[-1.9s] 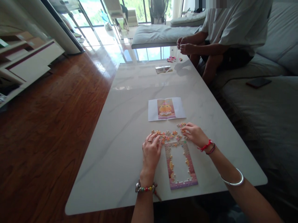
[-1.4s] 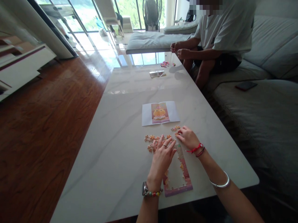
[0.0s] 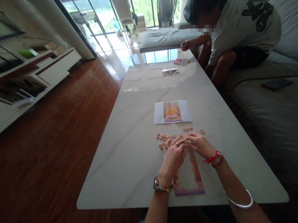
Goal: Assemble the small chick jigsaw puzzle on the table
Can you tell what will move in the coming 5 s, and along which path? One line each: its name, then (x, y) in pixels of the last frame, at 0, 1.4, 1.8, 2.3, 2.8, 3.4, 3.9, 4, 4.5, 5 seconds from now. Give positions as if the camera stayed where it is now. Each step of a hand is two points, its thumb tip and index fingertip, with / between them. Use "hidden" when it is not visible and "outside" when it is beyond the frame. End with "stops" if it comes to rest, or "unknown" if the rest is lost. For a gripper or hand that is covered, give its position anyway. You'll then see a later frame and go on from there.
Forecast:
orange jigsaw piece: hidden (184, 135) (184, 150) stops
pink jigsaw piece: hidden hidden hidden hidden hidden hidden (198, 136) (198, 140) (182, 154) (184, 154)
left hand: (185, 149)/(189, 144) (159, 146)/(159, 141) (171, 149)/(173, 144) (180, 158)/(184, 153) (180, 159)/(185, 152) (178, 157)/(183, 152) (169, 152)/(174, 148) (170, 154)/(174, 150) (177, 162)/(182, 154) (176, 163)/(184, 153)
right hand: (189, 143)/(185, 142) (184, 134)/(184, 133) (187, 150)/(187, 151) (186, 151)/(184, 152) (186, 149)/(184, 151) (192, 150)/(188, 149) (198, 135)/(196, 137) (195, 140)/(196, 141) (182, 156)/(185, 157) (184, 156)/(185, 158)

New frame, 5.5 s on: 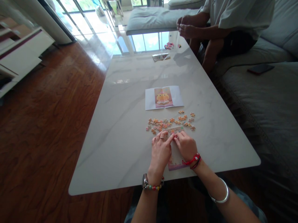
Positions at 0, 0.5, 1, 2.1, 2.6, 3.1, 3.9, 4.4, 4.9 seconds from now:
pale patterned jigsaw piece: hidden hidden (179, 115) (180, 130) (169, 139) (178, 135) (180, 134) stops
left hand: (169, 143)/(175, 135) (163, 140)/(171, 131) (147, 132)/(146, 128) (152, 139)/(148, 137) (168, 143)/(169, 140) (174, 144)/(179, 136) (175, 144)/(180, 136) (176, 145)/(181, 137) (177, 144)/(181, 136)
right hand: (176, 137)/(176, 139) (187, 129)/(183, 127) (180, 119)/(179, 119) (182, 133)/(179, 132) (171, 141)/(169, 139) (180, 134)/(177, 135) (183, 137)/(180, 136) (181, 140)/(178, 139) (185, 140)/(183, 139)

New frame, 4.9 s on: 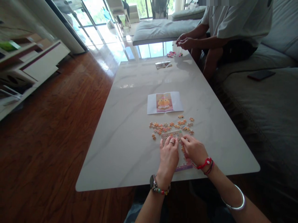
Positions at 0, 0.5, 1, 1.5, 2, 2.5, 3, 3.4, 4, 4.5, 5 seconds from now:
pink and beige jigsaw piece: hidden hidden hidden (185, 129) (176, 135) (171, 137) (168, 139) stops
left hand: (176, 147)/(180, 140) (175, 146)/(180, 139) (171, 144)/(177, 136) (167, 142)/(171, 135) (168, 144)/(174, 138) (171, 142)/(170, 138) (166, 142)/(169, 140) (166, 142)/(168, 137) (166, 143)/(168, 144) (169, 142)/(170, 142) (169, 142)/(170, 143)
right hand: (184, 144)/(181, 143) (182, 145)/(178, 140) (192, 128)/(187, 123) (187, 129)/(186, 130) (178, 134)/(177, 136) (172, 140)/(170, 137) (172, 142)/(169, 140) (172, 141)/(170, 141) (172, 141)/(171, 142) (175, 141)/(174, 141) (175, 141)/(174, 141)

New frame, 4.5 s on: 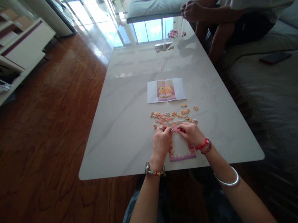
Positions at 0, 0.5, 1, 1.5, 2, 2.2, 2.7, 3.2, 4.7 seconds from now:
pink and beige jigsaw piece: (172, 130) (172, 130) (172, 129) (171, 130) (169, 131) (165, 132) (169, 131) (171, 130) hidden
left hand: (171, 132)/(172, 132) (171, 131)/(172, 132) (173, 139)/(173, 131) (172, 140)/(173, 132) (169, 139)/(169, 133) (164, 138)/(164, 130) (170, 139)/(172, 134) (168, 140)/(172, 131) (170, 138)/(172, 129)
right hand: (178, 131)/(177, 131) (178, 131)/(176, 131) (178, 135)/(173, 132) (176, 137)/(172, 131) (174, 138)/(169, 132) (172, 137)/(170, 134) (171, 139)/(169, 137) (181, 131)/(176, 128) (181, 130)/(179, 130)

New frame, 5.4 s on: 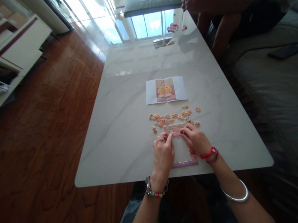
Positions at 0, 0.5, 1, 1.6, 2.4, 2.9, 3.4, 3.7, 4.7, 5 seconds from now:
left hand: (170, 142)/(173, 134) (170, 142)/(172, 134) (176, 144)/(181, 135) (176, 144)/(180, 135) (167, 140)/(170, 133) (173, 137)/(174, 131) (177, 136)/(178, 131) (178, 135)/(178, 132) (172, 138)/(174, 135) (172, 138)/(174, 135)

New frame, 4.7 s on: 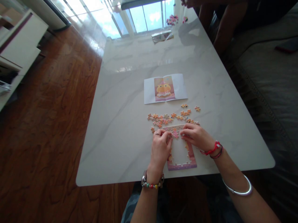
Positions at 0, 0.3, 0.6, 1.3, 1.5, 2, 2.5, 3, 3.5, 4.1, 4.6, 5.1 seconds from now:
grey and pink jigsaw piece: (181, 133) (181, 134) (170, 135) (170, 134) (171, 134) (182, 131) (181, 134) (180, 134) (180, 134) (181, 134) (182, 133) hidden
left hand: (170, 139)/(173, 136) (170, 139)/(172, 136) (170, 138)/(171, 132) (166, 139)/(169, 133) (167, 139)/(170, 133) (169, 138)/(172, 131) (172, 140)/(175, 133) (175, 145)/(180, 138) (175, 146)/(181, 136) (177, 144)/(182, 137) (176, 147)/(184, 135) (175, 146)/(184, 135)
right hand: (182, 137)/(180, 137) (183, 136)/(181, 136) (173, 137)/(171, 136) (173, 137)/(171, 136) (174, 136)/(171, 136) (183, 132)/(180, 132) (182, 134)/(184, 134) (182, 133)/(182, 135) (182, 133)/(182, 135) (188, 141)/(181, 138) (189, 142)/(183, 137) (192, 137)/(188, 135)

